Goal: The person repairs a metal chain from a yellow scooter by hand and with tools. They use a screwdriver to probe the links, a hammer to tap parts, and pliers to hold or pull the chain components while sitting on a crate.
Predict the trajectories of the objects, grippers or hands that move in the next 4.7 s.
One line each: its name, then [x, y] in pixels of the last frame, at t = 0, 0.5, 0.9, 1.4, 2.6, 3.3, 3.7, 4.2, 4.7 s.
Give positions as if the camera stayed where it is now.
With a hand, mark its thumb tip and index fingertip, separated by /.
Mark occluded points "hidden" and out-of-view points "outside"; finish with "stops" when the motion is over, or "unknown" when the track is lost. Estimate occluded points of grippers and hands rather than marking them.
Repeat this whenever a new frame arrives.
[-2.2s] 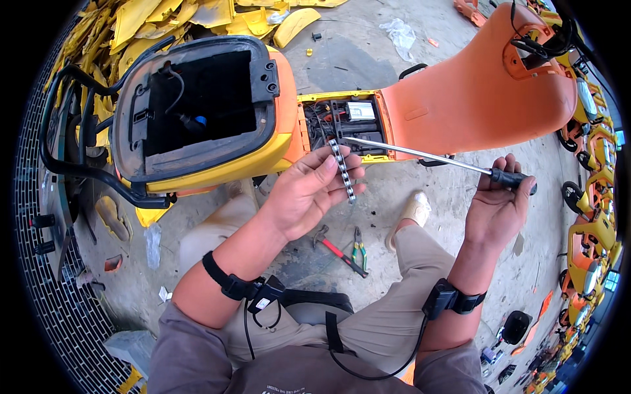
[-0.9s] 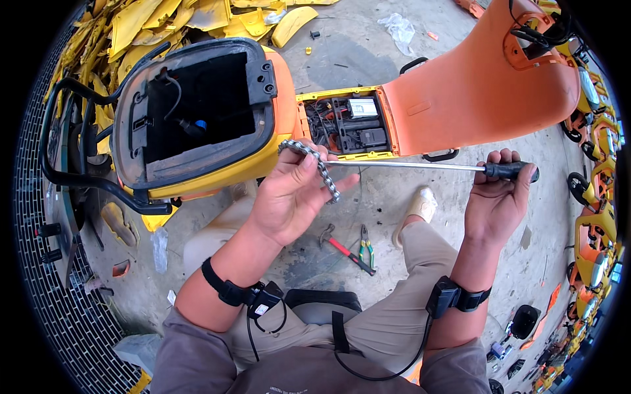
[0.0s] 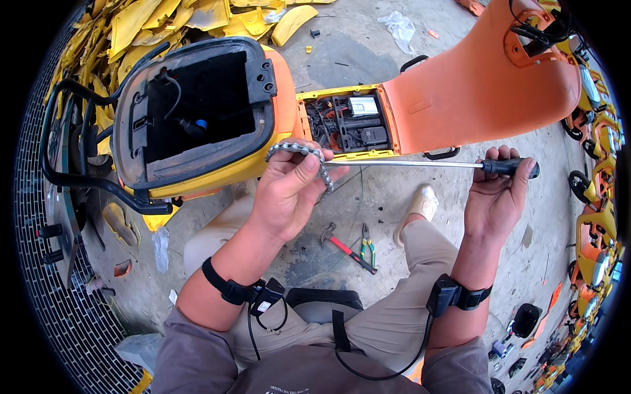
short metal roller chain: [312, 151] [316, 155] [325, 161] [321, 159] [318, 158] [315, 162] [326, 171] [329, 174] [341, 178]
long screwdriver with black handle: [436, 164] [431, 165] [431, 165] [434, 165] [433, 166] [430, 164] [428, 165] [427, 167] [420, 169]
left hand: [311, 156]/[314, 150] [315, 161]/[320, 156] [316, 157]/[332, 149] [310, 154]/[329, 152] [322, 159]/[333, 162] [322, 164]/[335, 167] [335, 176]/[343, 184] [337, 178]/[345, 186] [346, 184]/[356, 198]
right hand: [532, 168]/[512, 152] [525, 161]/[505, 148] [517, 153]/[498, 147] [529, 159]/[510, 149] [520, 149]/[502, 148] [511, 143]/[494, 144] [504, 136]/[489, 138] [506, 135]/[490, 136] [501, 129]/[486, 131]

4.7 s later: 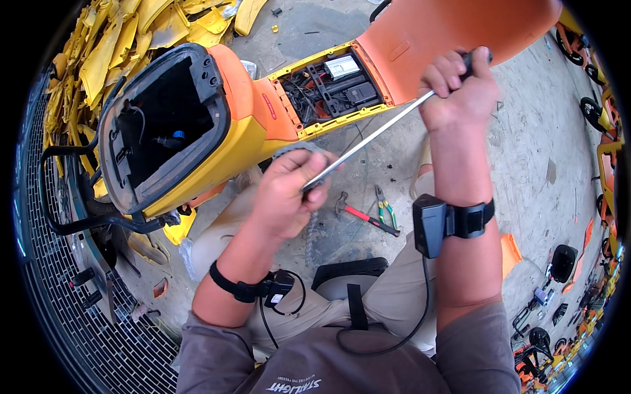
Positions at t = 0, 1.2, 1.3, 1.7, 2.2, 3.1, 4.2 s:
short metal roller chain: [308, 147] [291, 127] [293, 128] [299, 122] [317, 142] [315, 135] [325, 123]
long screwdriver with black handle: [402, 114] [339, 124] [335, 125] [350, 117] [360, 129] [364, 122] [355, 129]
left hand: [313, 152]/[332, 164] [276, 127]/[288, 122] [277, 128]/[289, 122] [285, 130]/[296, 133] [321, 159]/[313, 135] [307, 159]/[303, 133] [324, 160]/[321, 130]
right hand: [484, 49]/[466, 53] [308, 155]/[311, 129] [305, 152]/[311, 126] [316, 134]/[319, 116] [326, 150]/[323, 132] [329, 141]/[333, 130] [332, 138]/[337, 145]

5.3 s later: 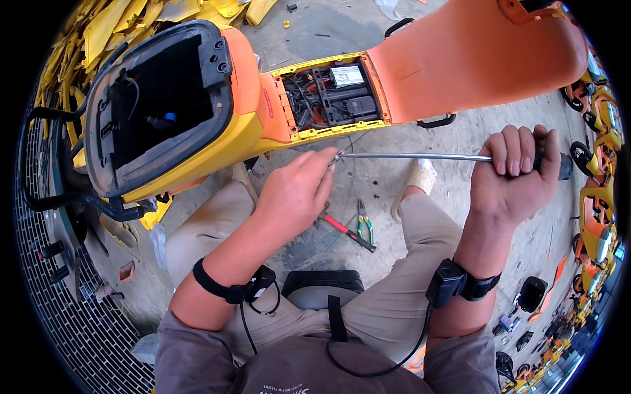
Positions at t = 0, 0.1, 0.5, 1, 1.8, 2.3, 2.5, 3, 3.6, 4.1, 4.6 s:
short metal roller chain: [337, 158] [338, 158] [327, 155] [333, 168] [341, 182] [341, 182] [342, 182] [343, 197] [345, 209] [342, 239] [346, 231]
long screwdriver with black handle: [457, 158] [459, 156] [449, 154] [460, 148] [472, 167] [472, 165] [470, 163] [473, 178] [471, 191] [458, 230] [471, 207]
left hand: [332, 172]/[333, 152] [332, 173]/[333, 153] [324, 172]/[324, 152] [324, 182]/[330, 163] [333, 194]/[340, 178] [330, 193]/[341, 177] [328, 195]/[339, 177] [331, 206]/[343, 192] [333, 215]/[347, 204] [324, 233]/[346, 234] [334, 229]/[349, 225]
right hand: [554, 138]/[543, 132] [549, 132]/[536, 127] [539, 133]/[523, 135] [539, 111]/[526, 119] [556, 142]/[542, 148] [546, 155]/[543, 138] [538, 145]/[539, 136] [536, 167]/[542, 165] [534, 188]/[535, 184] [536, 256]/[532, 243] [543, 206]/[544, 199]

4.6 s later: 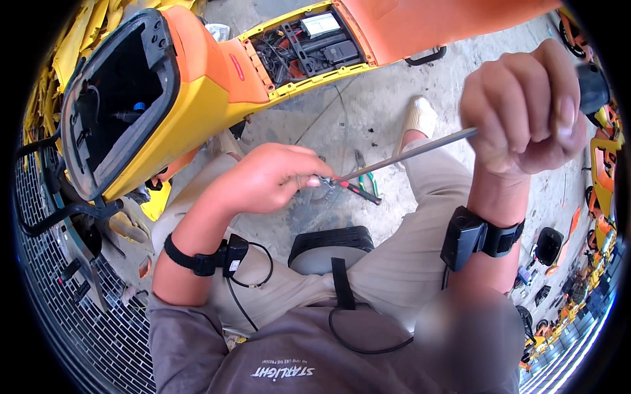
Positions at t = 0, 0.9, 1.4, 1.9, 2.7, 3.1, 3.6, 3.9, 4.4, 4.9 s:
short metal roller chain: [326, 183] [308, 124] [301, 123] [299, 123] [304, 132] [305, 142] [311, 133] [305, 123] [297, 118] [283, 112]
long screwdriver with black handle: [465, 133] [442, 90] [445, 86] [433, 85] [452, 86] [455, 93] [474, 69] [439, 67] [358, 104] [348, 131]
left hand: [312, 183]/[329, 176] [292, 145]/[305, 116] [291, 142]/[297, 117] [292, 139]/[294, 120] [289, 148]/[303, 128] [284, 155]/[300, 135] [291, 146]/[303, 128] [293, 137]/[301, 122] [277, 135]/[285, 105] [271, 130]/[272, 101]
right hand: [568, 129]/[566, 121] [534, 38]/[532, 35] [540, 38]/[538, 44] [510, 32]/[502, 12] [528, 41]/[539, 41] [536, 48]/[553, 57] [552, 46]/[552, 33] [411, 31]/[404, 27] [302, 124]/[292, 97] [297, 120]/[287, 90]

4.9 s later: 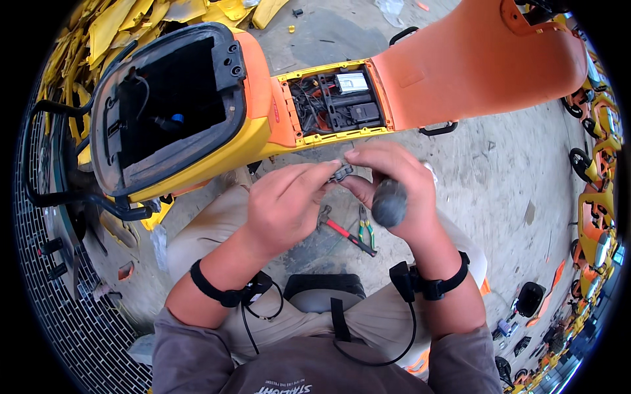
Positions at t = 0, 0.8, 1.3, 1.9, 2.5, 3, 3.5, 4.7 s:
short metal roller chain: [341, 173] [341, 173] [342, 172] [341, 170] [350, 170] [353, 164] [312, 148] [320, 162]
long screwdriver with black handle: [390, 199] [374, 214] [363, 216] [355, 208] [381, 209] [378, 205] [417, 175] [418, 217]
left hand: [323, 185]/[336, 163] [332, 186]/[342, 163] [336, 181]/[351, 168] [335, 169]/[348, 161] [338, 191]/[345, 154] [329, 198]/[344, 151] [308, 157]/[317, 142] [309, 158]/[325, 166]
right hand: [349, 182]/[351, 158] [347, 179]/[351, 163] [350, 179]/[355, 168] [351, 193]/[349, 165] [350, 170]/[354, 152] [349, 170]/[352, 148] [397, 154]/[401, 134] [449, 245]/[445, 237]

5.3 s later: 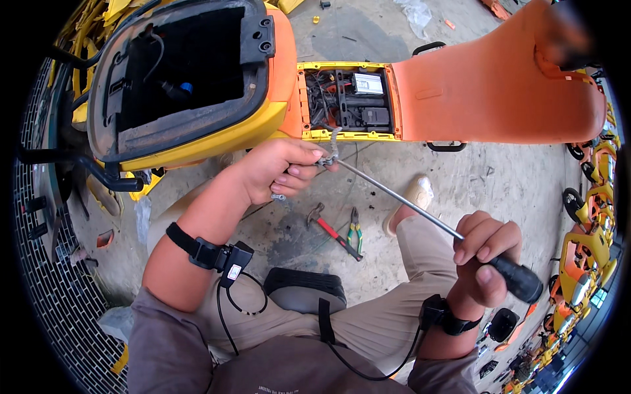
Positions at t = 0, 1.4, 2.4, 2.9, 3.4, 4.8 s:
short metal roller chain: [326, 161] [329, 156] [329, 139] [347, 152] [344, 152] [341, 140]
long screwdriver with black handle: [444, 228] [448, 194] [456, 180] [460, 177] [465, 175] [459, 176]
left hand: [317, 155]/[333, 169] [323, 151]/[325, 162] [333, 154]/[331, 157] [347, 170]/[347, 177] [344, 170]/[354, 170] [345, 161]/[345, 154]
right hand: [484, 275]/[485, 258] [478, 184]/[469, 165] [507, 184]/[502, 164] [523, 175]/[519, 158] [530, 170]/[528, 151] [520, 169]/[516, 151]

